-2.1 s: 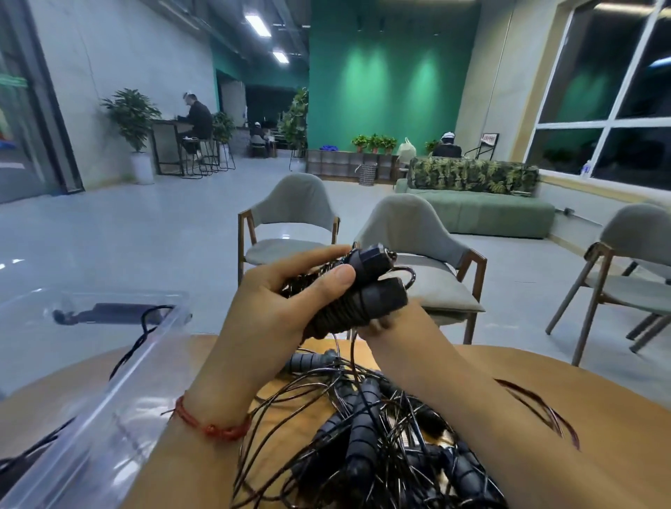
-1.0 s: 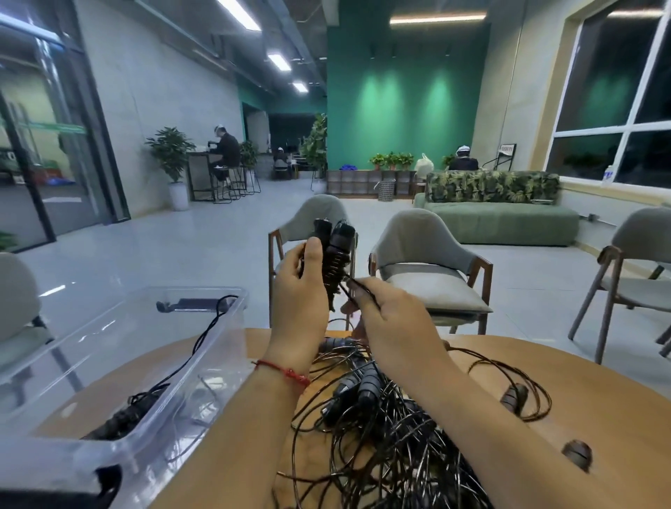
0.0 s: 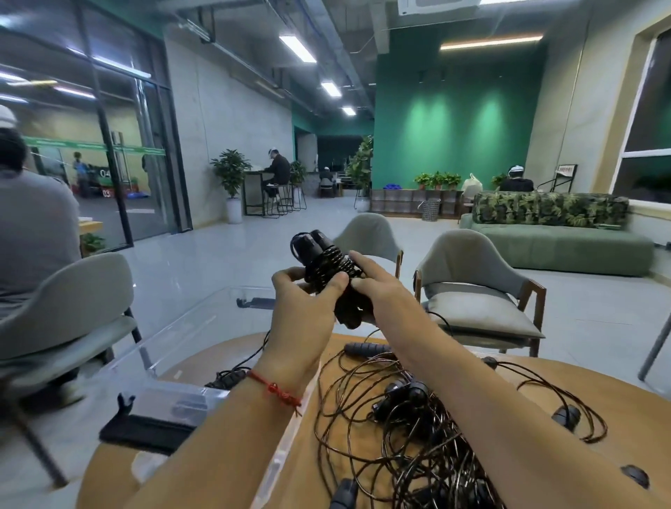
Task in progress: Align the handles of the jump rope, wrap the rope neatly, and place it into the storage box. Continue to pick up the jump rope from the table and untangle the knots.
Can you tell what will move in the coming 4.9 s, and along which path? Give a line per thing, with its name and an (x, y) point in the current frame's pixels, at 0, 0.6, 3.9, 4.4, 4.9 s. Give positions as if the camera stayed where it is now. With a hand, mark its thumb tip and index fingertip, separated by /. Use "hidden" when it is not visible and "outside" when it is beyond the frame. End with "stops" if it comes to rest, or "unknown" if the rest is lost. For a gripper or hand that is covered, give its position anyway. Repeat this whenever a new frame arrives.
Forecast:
black jump rope with foam handles: (333, 273) (233, 304) (273, 359) (270, 356) (271, 369)
left hand: (339, 273)/(309, 265) (226, 305)/(216, 315) (169, 336)/(193, 309) unknown
right hand: (356, 275)/(348, 249) (228, 291)/(226, 282) (258, 353)/(253, 315) (273, 339)/(269, 317) (273, 336)/(276, 324)

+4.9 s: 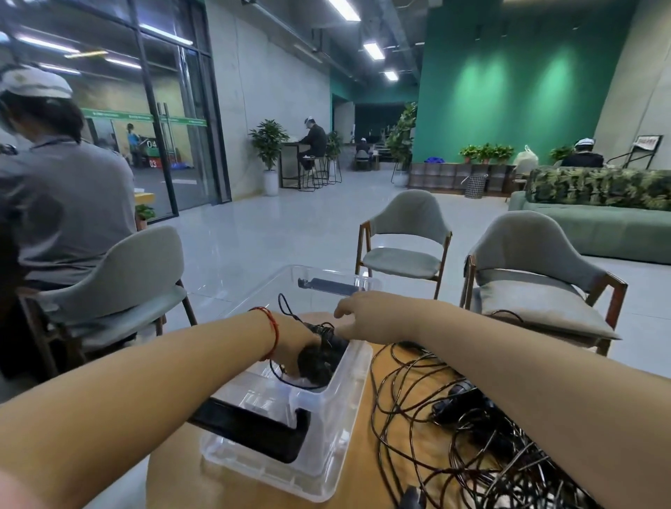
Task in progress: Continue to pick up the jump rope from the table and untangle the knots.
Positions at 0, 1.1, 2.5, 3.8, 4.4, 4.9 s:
black jump rope with foam handles: (323, 355) (329, 340) stops
black jump rope with foam handles: hidden hidden hidden (514, 325) (512, 308) (486, 294)
left hand: (294, 382)/(306, 362) (318, 358)/(313, 352) (393, 300)/(392, 294) (517, 269)/(526, 271) (511, 306)/(520, 320) (492, 282)/(497, 288)
right hand: (334, 328)/(335, 313) (341, 319)/(334, 323) (452, 313)/(442, 295) (517, 319)/(502, 323) (516, 269)/(513, 275) (495, 281)/(489, 273)

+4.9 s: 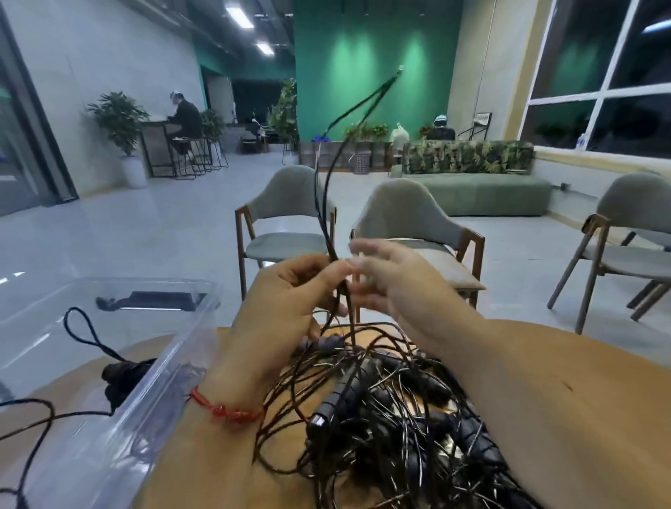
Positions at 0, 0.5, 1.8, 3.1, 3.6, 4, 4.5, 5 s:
black jump rope with foam handles: (341, 283) (342, 306) (365, 309) (350, 332) (392, 328) (361, 315) (380, 326) (387, 320)
left hand: (342, 268)/(351, 275) (341, 263)/(349, 269) (374, 319)/(376, 352) (335, 242)/(362, 257) (380, 339)/(404, 316) (359, 279)/(380, 289) (353, 258)/(359, 237) (390, 324)/(399, 332)
right hand: (352, 262)/(346, 253) (329, 336)/(337, 328) (426, 257)/(410, 245) (331, 414)/(354, 428) (398, 278)/(399, 289) (381, 302)/(373, 278) (388, 297)/(371, 297) (476, 247)/(453, 239)

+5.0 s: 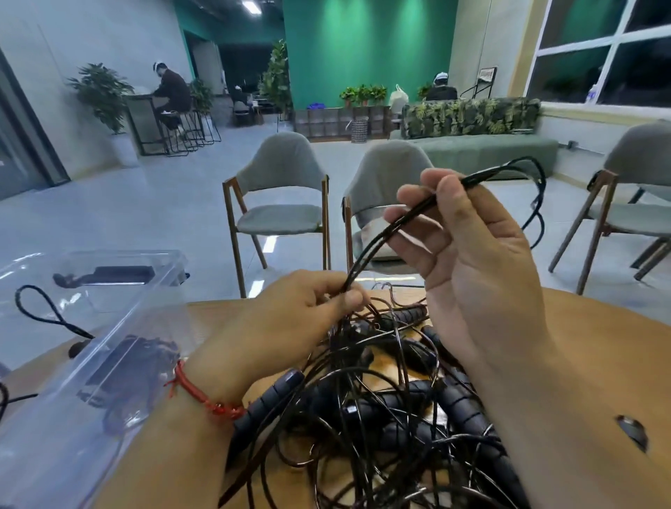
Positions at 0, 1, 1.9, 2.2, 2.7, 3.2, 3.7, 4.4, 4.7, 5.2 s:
black jump rope with foam handles: (353, 283) (366, 315) (370, 334) (377, 346) (348, 281) (349, 307) (368, 326) (353, 211) (356, 298) (373, 326)
left hand: (361, 289)/(372, 297) (343, 232)/(335, 206) (347, 287)/(342, 288) (346, 310)/(355, 320) (294, 237)/(314, 245) (286, 210)/(316, 210) (331, 275)/(370, 264) (340, 230)/(331, 214) (309, 240)/(350, 246) (357, 298)/(404, 252)
right hand: (450, 193)/(423, 185) (343, 261)/(334, 282) (426, 200)/(398, 215) (423, 201)/(397, 215) (448, 185)/(414, 197) (480, 169)/(443, 178) (528, 155)/(494, 156) (504, 163)/(481, 153) (484, 169)/(456, 160) (449, 181)/(415, 178)

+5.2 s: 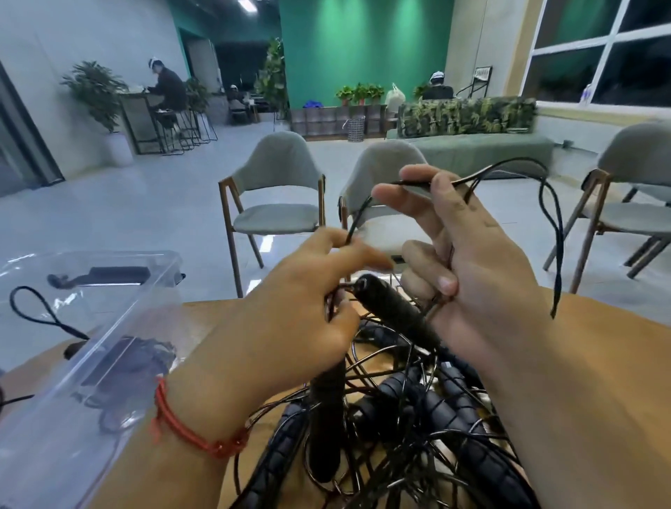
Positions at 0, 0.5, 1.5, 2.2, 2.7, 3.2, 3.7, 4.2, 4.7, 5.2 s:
black jump rope with foam handles: (367, 325) (369, 343) (334, 298) (343, 324) (319, 313) (263, 281) (292, 298) (300, 279) (340, 232) (317, 247)
left hand: (352, 298)/(397, 253) (382, 335)/(406, 273) (282, 232)/(300, 244) (381, 318)/(379, 275) (342, 273)/(331, 228) (248, 214)/(244, 218) (297, 237)/(294, 205) (309, 222)/(299, 205) (351, 250)/(363, 233) (343, 253)/(341, 255)
right hand: (442, 183)/(408, 180) (428, 199)/(395, 197) (478, 189)/(457, 187) (478, 171)/(458, 168) (478, 182)/(440, 174) (305, 301)/(303, 244) (312, 291)/(299, 257) (282, 333)/(291, 259) (319, 277)/(333, 213) (346, 261)/(356, 191)

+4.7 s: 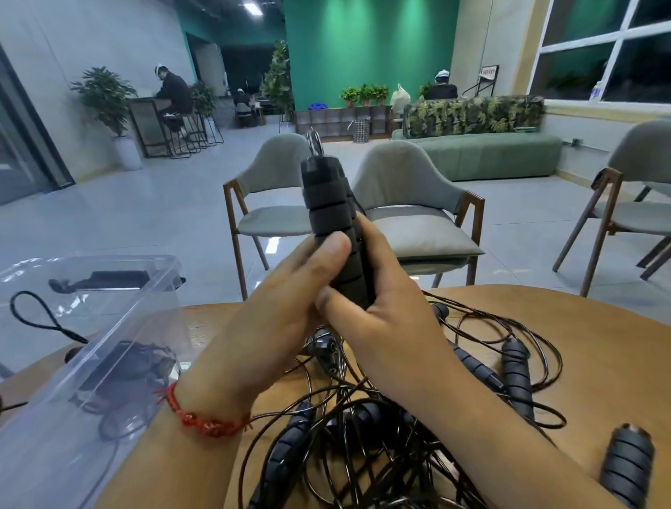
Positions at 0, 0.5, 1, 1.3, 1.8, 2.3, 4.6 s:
black jump rope with foam handles: (339, 236) (315, 251) (300, 242) (287, 231) (246, 228) (318, 256) (370, 270)
left hand: (349, 255)/(363, 236) (342, 258)/(341, 259) (320, 272)/(350, 249) (310, 228)/(325, 227) (265, 206)/(271, 220) (341, 244)/(320, 195) (336, 280)/(360, 270)
right hand: (317, 283)/(331, 217) (344, 266)/(354, 194) (408, 221)/(377, 228) (341, 273)/(331, 274) (328, 301)/(340, 304) (343, 291)/(357, 284) (374, 294)/(373, 278)

